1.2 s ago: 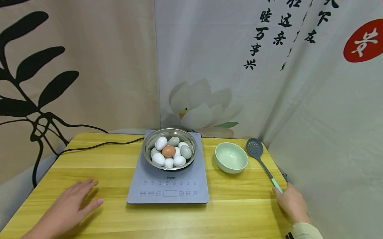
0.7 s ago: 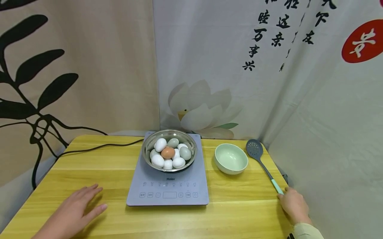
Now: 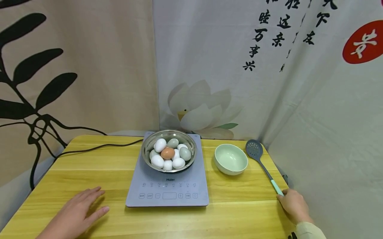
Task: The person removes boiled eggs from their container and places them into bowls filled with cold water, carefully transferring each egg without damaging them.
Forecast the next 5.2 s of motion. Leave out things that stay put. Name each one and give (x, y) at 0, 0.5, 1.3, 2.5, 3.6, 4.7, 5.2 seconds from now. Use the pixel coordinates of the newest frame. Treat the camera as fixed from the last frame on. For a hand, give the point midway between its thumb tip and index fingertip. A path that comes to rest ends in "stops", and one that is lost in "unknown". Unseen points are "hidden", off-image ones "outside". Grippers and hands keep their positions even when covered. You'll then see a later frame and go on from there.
gray slotted spoon with mint handle: (265, 169) (267, 167) (273, 161) (197, 150) (198, 153) (175, 145) (172, 136)
white egg: (160, 145) (160, 145) (160, 145) (160, 145) (157, 145) (151, 146) (150, 148)
left hand: (105, 198) (108, 200) (113, 205) (136, 216) stops
right hand: (277, 194) (276, 184) (283, 164) (204, 155) (207, 158) (179, 146) (175, 134)

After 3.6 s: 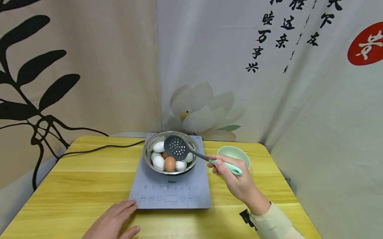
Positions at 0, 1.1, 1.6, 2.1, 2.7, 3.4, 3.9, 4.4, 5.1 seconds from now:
gray slotted spoon with mint handle: (200, 155) (177, 147) (174, 138) (156, 138) (185, 147) (250, 148) (259, 165) (248, 165) (250, 157)
white egg: (159, 147) (153, 148) (152, 149) (149, 152) (153, 151) (216, 144) (231, 162) (225, 165) (231, 164)
right hand: (209, 161) (181, 148) (177, 136) (158, 143) (195, 139) (264, 144) (271, 161) (253, 163) (257, 162)

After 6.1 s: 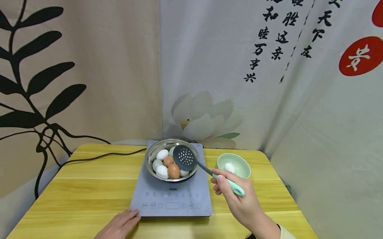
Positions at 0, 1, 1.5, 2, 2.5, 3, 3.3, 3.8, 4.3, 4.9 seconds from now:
gray slotted spoon with mint handle: (206, 169) (203, 172) (207, 167) (207, 164) (207, 163) (210, 159) (226, 154) (266, 166) stops
brown egg: (174, 171) (173, 172) (171, 172) (171, 173) (175, 171) (176, 162) (191, 154) (231, 160) (234, 162) (236, 163)
left hand: (139, 229) (141, 228) (139, 218) (138, 207) (139, 203) (138, 202) (137, 201) stops
right hand: (212, 176) (210, 178) (218, 167) (223, 165) (224, 157) (226, 153) (244, 150) (281, 163) (281, 166) (278, 165)

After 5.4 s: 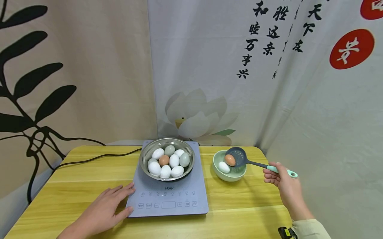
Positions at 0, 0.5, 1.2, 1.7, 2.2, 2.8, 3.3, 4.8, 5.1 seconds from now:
gray slotted spoon with mint handle: (259, 165) (255, 167) (251, 166) (205, 159) (185, 167) (179, 169) (180, 171) (226, 158) (252, 163)
brown egg: (230, 160) (230, 164) (227, 168) stops
white egg: (155, 169) (155, 169) (155, 169) (155, 169) (155, 169) (155, 169) (156, 170) (192, 152) (218, 153)
right hand: (268, 161) (261, 165) (253, 169) (217, 164) (191, 173) (185, 177) (190, 178) (244, 157) (267, 162)

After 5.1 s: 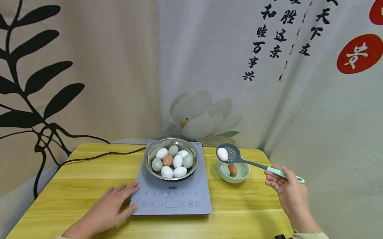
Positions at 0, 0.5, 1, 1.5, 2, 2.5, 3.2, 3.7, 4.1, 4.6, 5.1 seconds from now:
gray slotted spoon with mint handle: (257, 165) (265, 168) (261, 170) (254, 171) (251, 174) (249, 176) (252, 179) (259, 166) (215, 161) (194, 164) (190, 173)
white egg: (223, 154) (236, 158) (238, 161) (239, 163) (238, 164) (239, 165) (239, 166) (236, 170) stops
right hand: (272, 165) (276, 168) (266, 172) (256, 178) (251, 182) (247, 187) (250, 191) (266, 177) (228, 173) (202, 176) (197, 184)

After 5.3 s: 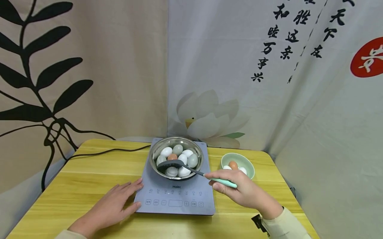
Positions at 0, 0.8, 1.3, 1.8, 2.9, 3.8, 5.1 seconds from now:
gray slotted spoon with mint handle: (196, 171) (197, 170) (198, 170) (206, 169) (269, 170) (267, 170) (189, 167)
white egg: (172, 172) (171, 171) (170, 171) (172, 169) (238, 158) (239, 171) (239, 171)
right hand: (206, 182) (208, 179) (212, 175) (224, 164) (283, 170) (272, 175) (197, 177)

